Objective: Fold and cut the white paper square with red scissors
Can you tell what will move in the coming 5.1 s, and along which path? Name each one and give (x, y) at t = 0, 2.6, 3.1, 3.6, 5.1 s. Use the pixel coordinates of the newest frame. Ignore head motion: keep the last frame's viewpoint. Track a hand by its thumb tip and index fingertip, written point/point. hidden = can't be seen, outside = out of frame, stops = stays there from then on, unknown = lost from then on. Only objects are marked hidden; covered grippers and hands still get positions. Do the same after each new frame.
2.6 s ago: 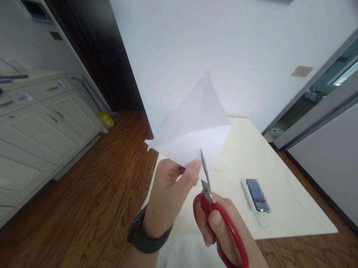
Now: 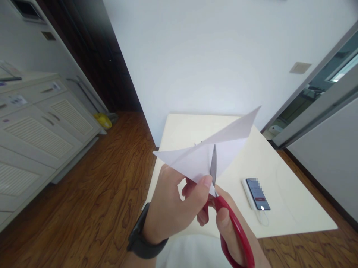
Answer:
white paper square: (208, 149) hidden (189, 159) (210, 181) (226, 162)
red-handled scissors: (216, 199) (207, 213) (228, 196) (258, 190) (270, 190)
right hand: (213, 210)/(205, 222) (208, 223)/(201, 237) (218, 200)/(221, 219) (229, 190)/(229, 196) (236, 184)/(232, 193)

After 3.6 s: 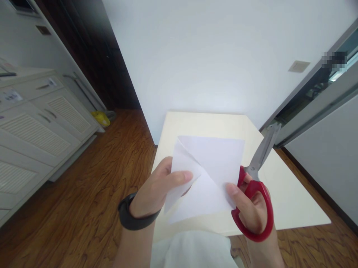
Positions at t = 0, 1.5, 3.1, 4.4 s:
white paper square: (206, 173) (221, 154) (239, 139) (253, 137)
red-handled scissors: (253, 180) (264, 180) hidden (281, 181)
right hand: (224, 181)/(224, 187) (231, 174)/(227, 184) unknown

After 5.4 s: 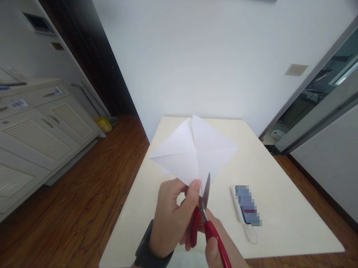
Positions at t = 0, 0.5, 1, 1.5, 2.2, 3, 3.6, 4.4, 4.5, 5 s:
left hand: (198, 180)/(192, 212) (195, 182)/(189, 214) (196, 183)/(188, 220) (197, 183)/(188, 220) (192, 183)/(187, 214) (192, 189)/(191, 208) (193, 188)/(190, 209) (194, 194)/(192, 215) stops

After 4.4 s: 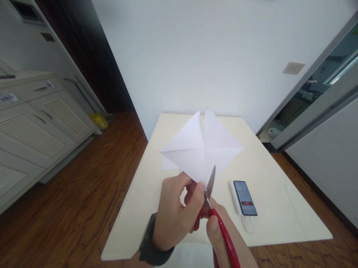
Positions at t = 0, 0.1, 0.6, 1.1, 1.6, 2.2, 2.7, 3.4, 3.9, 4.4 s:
white paper square: (203, 149) (202, 149) (204, 149) (205, 151) (208, 150) stops
red-handled scissors: (210, 207) (210, 207) (210, 208) (216, 211) (214, 209) (213, 209) (214, 207) stops
left hand: (201, 182)/(199, 201) (201, 182)/(200, 201) (201, 183)/(200, 202) (205, 188)/(205, 205) (202, 186)/(203, 203) (204, 185)/(205, 202) (204, 186)/(204, 204) (205, 187)/(206, 205) (205, 188)/(205, 206) (205, 188)/(202, 208)
right hand: (204, 215)/(195, 220) (204, 215)/(196, 222) (206, 217)/(196, 225) (207, 219)/(192, 212) (202, 212)/(197, 219) (200, 209)/(191, 204) (204, 210)/(192, 213) (204, 208)/(193, 207) (200, 215)/(193, 202) (200, 212)/(193, 200)

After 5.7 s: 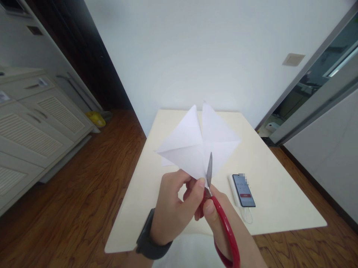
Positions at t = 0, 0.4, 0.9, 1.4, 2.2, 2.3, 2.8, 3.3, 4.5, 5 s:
white paper square: (201, 144) (199, 144) (196, 146) (201, 148) (202, 150) (202, 150) (201, 150) (196, 153) (194, 157) (197, 159)
red-handled scissors: (210, 195) (211, 195) (208, 196) (209, 197) (209, 198) (209, 197) (208, 196) (206, 198) stops
left hand: (199, 179)/(201, 197) (199, 180)/(201, 197) (197, 176)/(196, 194) (198, 177)/(195, 199) (199, 178)/(196, 203) (199, 177)/(196, 204) (198, 177)/(196, 202) (193, 175)/(191, 207) (193, 181)/(193, 210) (194, 180)/(192, 211)
right hand: (200, 202)/(190, 194) (203, 200)/(192, 202) (199, 202)/(197, 211) (198, 203)/(193, 206) (198, 205)/(189, 198) (198, 206)/(189, 202) (200, 204)/(191, 206) (197, 206)/(193, 212) (192, 203)/(186, 208) (193, 202)/(193, 214)

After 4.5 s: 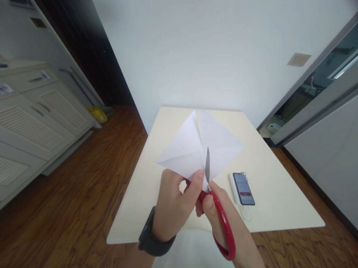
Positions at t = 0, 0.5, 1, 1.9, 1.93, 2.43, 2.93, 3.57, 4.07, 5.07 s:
white paper square: (201, 150) (204, 153) (203, 154) (201, 156) (202, 156) (202, 157) (204, 158) (195, 173) (195, 174) (210, 149)
red-handled scissors: (210, 191) (210, 189) (209, 191) (210, 189) (210, 189) (210, 187) (210, 188) (241, 189) (243, 186) (252, 186)
right hand: (200, 194)/(192, 200) (200, 193)/(199, 206) (199, 195)/(198, 209) (202, 190)/(203, 211) (203, 190)/(203, 212) (205, 187)/(203, 208) (203, 189)/(201, 209) (248, 190)/(215, 194) (216, 185)/(218, 196) (222, 176)/(222, 185)

